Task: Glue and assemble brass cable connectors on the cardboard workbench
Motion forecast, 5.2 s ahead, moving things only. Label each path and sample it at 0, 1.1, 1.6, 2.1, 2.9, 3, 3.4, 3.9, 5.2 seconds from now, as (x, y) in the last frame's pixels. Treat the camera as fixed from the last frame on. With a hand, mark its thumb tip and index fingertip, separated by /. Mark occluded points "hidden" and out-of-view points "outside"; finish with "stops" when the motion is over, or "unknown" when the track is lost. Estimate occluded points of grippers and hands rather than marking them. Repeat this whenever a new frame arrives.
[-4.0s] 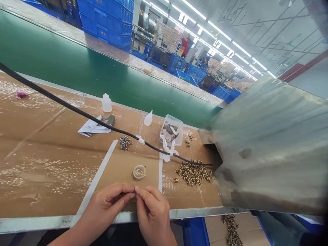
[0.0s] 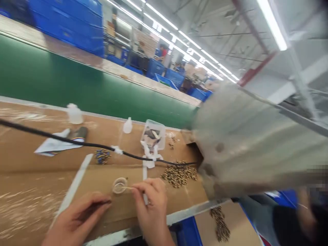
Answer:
thin wooden glue stick: (128, 188) (115, 203) (115, 203) (122, 189) stops
small blue connector body: (110, 201) (107, 203) (107, 204) (108, 203) (109, 207) (111, 209) (113, 211) (114, 211) (118, 218)
small brass connector cap: hidden hidden hidden hidden (160, 185) (160, 185) (158, 191) (159, 193) (121, 216)
left hand: (106, 211)/(105, 204) (104, 206)/(108, 204) (105, 206)/(108, 204) (107, 207)/(109, 203) (108, 212)/(105, 206) (108, 216)/(108, 208) (111, 218)/(112, 210) (111, 218)/(112, 210) (115, 221)/(120, 220)
right hand: (133, 190)/(130, 191) (127, 202)/(122, 205) (123, 203)/(117, 205) (129, 189)/(125, 189) (164, 190)/(159, 190) (164, 191)/(159, 191) (163, 195)/(157, 194) (164, 195)/(158, 196) (122, 217)/(122, 222)

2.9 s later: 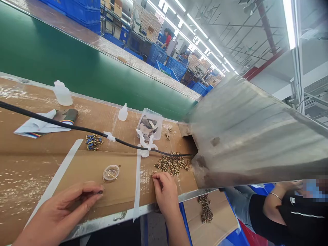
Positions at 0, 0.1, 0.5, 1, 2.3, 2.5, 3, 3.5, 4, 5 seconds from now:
small blue connector body: (100, 192) (102, 194) (104, 196) (105, 197) (109, 203) (109, 203) (108, 203) (107, 204) (106, 204) (109, 206)
small brass connector cap: (153, 174) (153, 174) (151, 179) (152, 181) (112, 201) (111, 202) (111, 201) (111, 202) (111, 202) (113, 204)
left hand: (98, 197)/(96, 191) (99, 200)/(99, 193) (102, 202)/(104, 195) (102, 202)/(104, 195) (105, 206)/(111, 205) (104, 207)/(111, 206) (104, 206)/(111, 204) (102, 206)/(109, 203) (102, 210)/(107, 204) (100, 213)/(110, 209)
right hand: (157, 179)/(152, 179) (157, 180)/(152, 180) (156, 183)/(151, 182) (157, 184)/(151, 184) (113, 202)/(113, 207) (113, 203)/(113, 207) (113, 202)/(113, 205) (115, 203)/(113, 208) (114, 205)/(112, 207) (117, 206)/(114, 212)

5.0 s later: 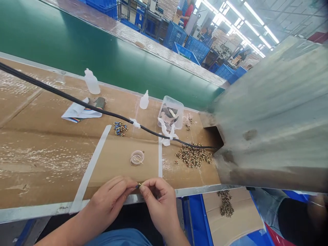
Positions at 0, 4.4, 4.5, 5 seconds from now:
left hand: (130, 190)/(137, 188) (133, 189)/(134, 191) (134, 188)/(135, 192) (133, 188)/(134, 194)

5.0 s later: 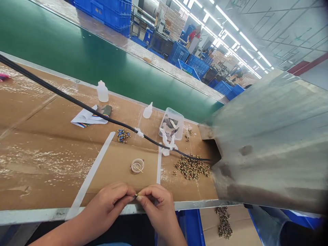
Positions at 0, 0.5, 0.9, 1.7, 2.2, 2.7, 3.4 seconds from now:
small blue connector body: (135, 196) (135, 196) (136, 195) (134, 188) (135, 191) (127, 172) (126, 176)
small brass connector cap: (137, 195) (138, 194) (139, 194) (137, 187) (138, 189) (129, 170) (129, 173)
left hand: (132, 196)/(132, 203) (133, 196)/(134, 200) (133, 196)/(135, 197) (132, 189)/(132, 199) (133, 190)/(129, 203) (129, 173)/(124, 185) (130, 171)/(123, 186)
right hand: (139, 197)/(136, 200) (141, 196)/(138, 198) (142, 197)/(139, 197) (142, 191)/(138, 196) (141, 191)/(138, 194) (161, 182)/(157, 183) (161, 181)/(157, 182)

